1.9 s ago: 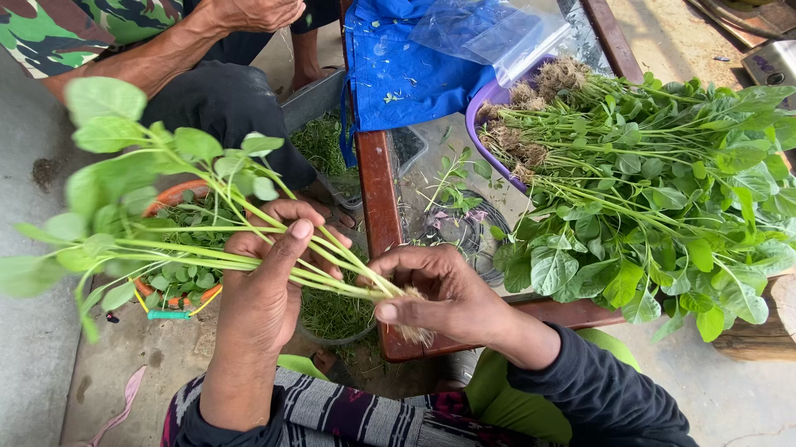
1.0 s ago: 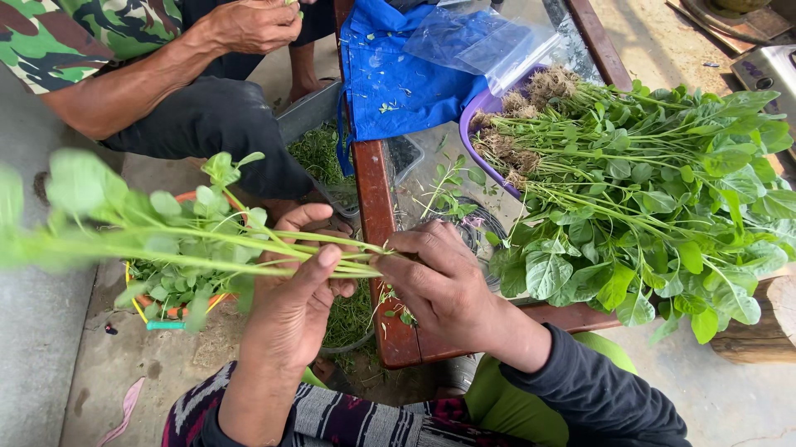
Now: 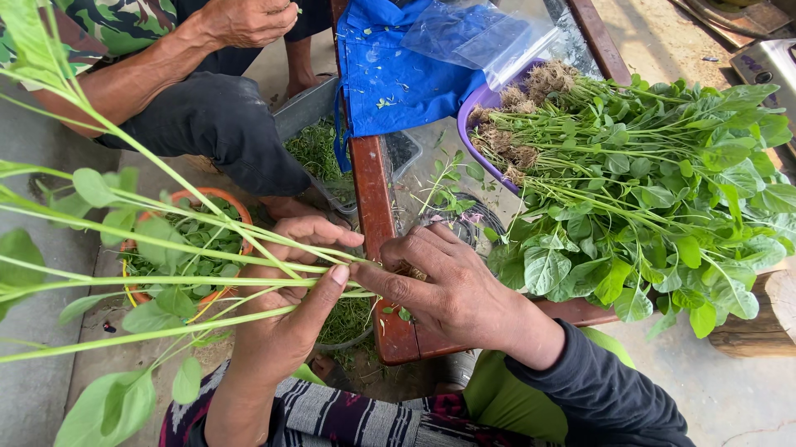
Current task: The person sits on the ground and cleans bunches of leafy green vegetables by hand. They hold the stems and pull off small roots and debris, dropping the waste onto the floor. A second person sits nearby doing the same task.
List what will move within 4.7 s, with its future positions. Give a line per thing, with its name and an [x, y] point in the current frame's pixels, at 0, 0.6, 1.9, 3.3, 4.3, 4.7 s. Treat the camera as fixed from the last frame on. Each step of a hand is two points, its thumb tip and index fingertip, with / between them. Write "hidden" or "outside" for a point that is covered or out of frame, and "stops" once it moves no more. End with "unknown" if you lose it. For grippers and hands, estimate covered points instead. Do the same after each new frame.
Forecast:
bunch of leafy greens with roots: [180, 267] [178, 256] [179, 254] [188, 259] [186, 282] [192, 277]
left hand: [344, 266]/[341, 235] [336, 265]/[331, 232] [319, 263]/[313, 228] [335, 270]/[324, 241] [362, 282]/[347, 251] [353, 278]/[339, 250]
right hand: [396, 298]/[355, 271] [395, 303]/[364, 270] [384, 288]/[381, 281] [394, 291]/[400, 277] [398, 284]/[376, 258] [406, 274]/[405, 270]

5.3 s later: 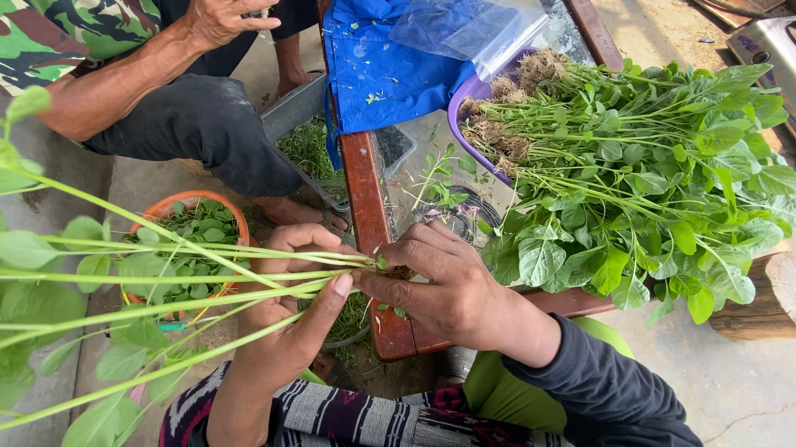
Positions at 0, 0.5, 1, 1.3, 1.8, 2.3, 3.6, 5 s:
bunch of leafy greens with roots: [174, 283] [178, 259] [171, 265] [158, 285] [139, 327] [151, 302] [157, 283] [167, 268]
left hand: [344, 276]/[333, 242] [336, 273]/[331, 241] [325, 254]/[312, 220] [291, 271]/[271, 230] [288, 289]/[265, 245] [331, 293]/[321, 247] [319, 279]/[301, 227] [316, 266]/[318, 263]
right hand: [385, 298]/[358, 277] [395, 293]/[386, 291] [378, 271]/[366, 257] [419, 202]/[419, 197] [412, 237]/[389, 206] [370, 314]/[346, 294] [369, 302]/[364, 278] [376, 299]/[358, 275]

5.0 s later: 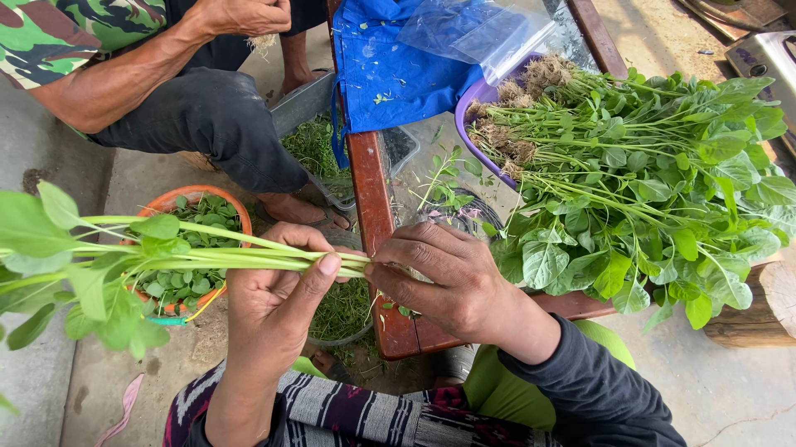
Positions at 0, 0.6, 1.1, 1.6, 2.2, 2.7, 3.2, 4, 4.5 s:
bunch of leafy greens with roots: [187, 258] [183, 269] [182, 255] [178, 264] [174, 275] [172, 281] [171, 290] [171, 280] [181, 261]
left hand: [331, 260]/[332, 258] [332, 267]/[325, 266] [331, 260]/[325, 265] [309, 254]/[303, 256] [317, 254]/[311, 261] [307, 265]/[303, 268] [315, 257]/[305, 265] [324, 253]/[312, 254] [317, 280]/[313, 272]
right hand: [389, 294]/[374, 270] [397, 299]/[370, 283] [393, 295]/[374, 278] [406, 273]/[397, 263] [380, 280]/[371, 257] [391, 256]/[400, 263] [350, 298]/[359, 277] [369, 274]/[364, 258] [398, 266]/[377, 259]

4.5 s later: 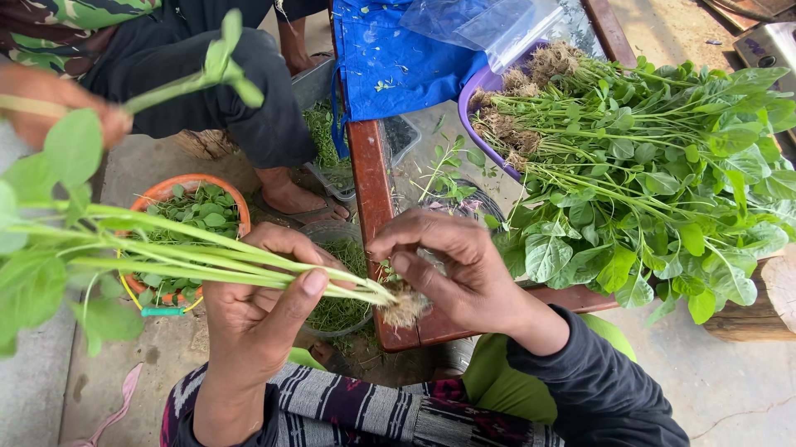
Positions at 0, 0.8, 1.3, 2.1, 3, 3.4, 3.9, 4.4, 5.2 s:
bunch of leafy greens with roots: [180, 252] [187, 222] [188, 227] [166, 241] [175, 170] [325, 152] [288, 180] [366, 199] [370, 202]
left hand: [320, 273]/[316, 264] [325, 280]/[323, 266] [324, 272]/[320, 258] [306, 258]/[301, 252] [322, 264]/[343, 234] [355, 271]/[376, 259] [373, 273]/[396, 266] [374, 271]/[395, 259] [365, 311]/[408, 267]
right hand: [403, 259]/[382, 252] [393, 297]/[385, 277] [384, 298]/[382, 293] [373, 242]/[357, 240] [366, 283]/[376, 248] [444, 259]/[434, 232] [430, 237]/[423, 222] [500, 241]/[469, 219] [483, 243]/[503, 227]

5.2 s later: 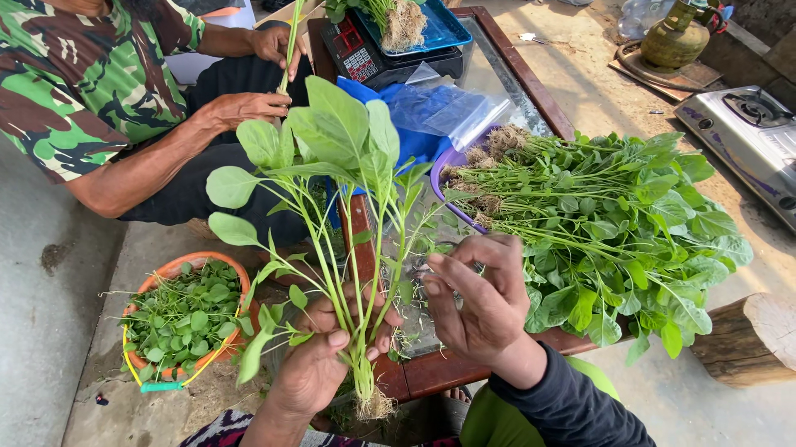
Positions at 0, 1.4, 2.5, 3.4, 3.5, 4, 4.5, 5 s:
bunch of leafy greens with roots: [342, 248] [323, 242] [356, 242] [340, 243] [342, 244] [360, 241] [355, 254] [361, 251]
left hand: [340, 336]/[377, 301] [366, 311]/[367, 288] [369, 320]/[367, 295] [328, 293]/[364, 281] [333, 301]/[360, 288] [355, 318]/[362, 311] [343, 305]/[369, 295] [352, 319]/[363, 305]
right hand: [427, 270]/[436, 254] [390, 286]/[388, 281] [376, 304]/[373, 274] [403, 270]/[397, 273] [376, 293]/[369, 274] [373, 300]/[376, 285] [384, 290]/[380, 286] [376, 304]/[366, 278]

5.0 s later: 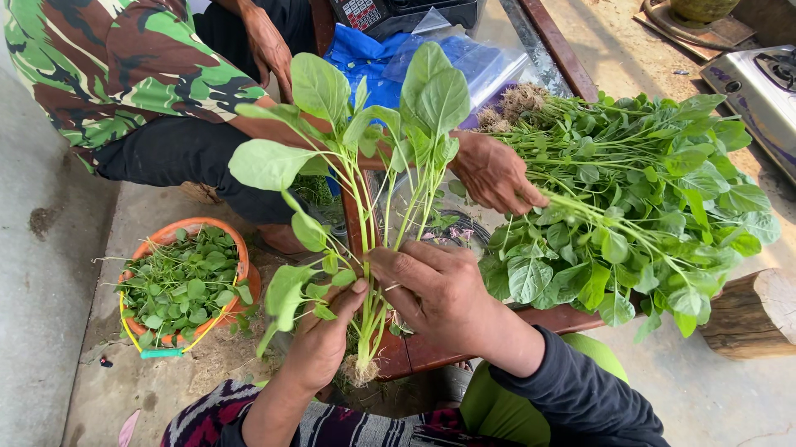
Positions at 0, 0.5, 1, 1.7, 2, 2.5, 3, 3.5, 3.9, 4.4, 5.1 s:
bunch of leafy greens with roots: [367, 223] [393, 210] [410, 220] [204, 210] [193, 221] [181, 228] [167, 230] [158, 227] [148, 241] [127, 213] [134, 216]
left hand: [357, 294]/[368, 280] [379, 304]/[386, 277] [378, 299]/[385, 270] [224, 233]/[233, 204] [204, 241]/[209, 209] [238, 255]/[229, 208] [223, 252]/[206, 216] [242, 241]/[225, 218] [241, 240]/[214, 216] [250, 236]/[225, 204] [265, 242]/[247, 205]
right hand: [382, 282]/[372, 254] [383, 309]/[366, 258] [382, 298]/[376, 262] [428, 263]/[426, 260] [412, 277]/[391, 250] [356, 298]/[355, 299] [348, 287]/[335, 279] [309, 295]/[310, 291] [279, 297]/[305, 293] [300, 294]/[320, 292] [304, 284]/[324, 286]

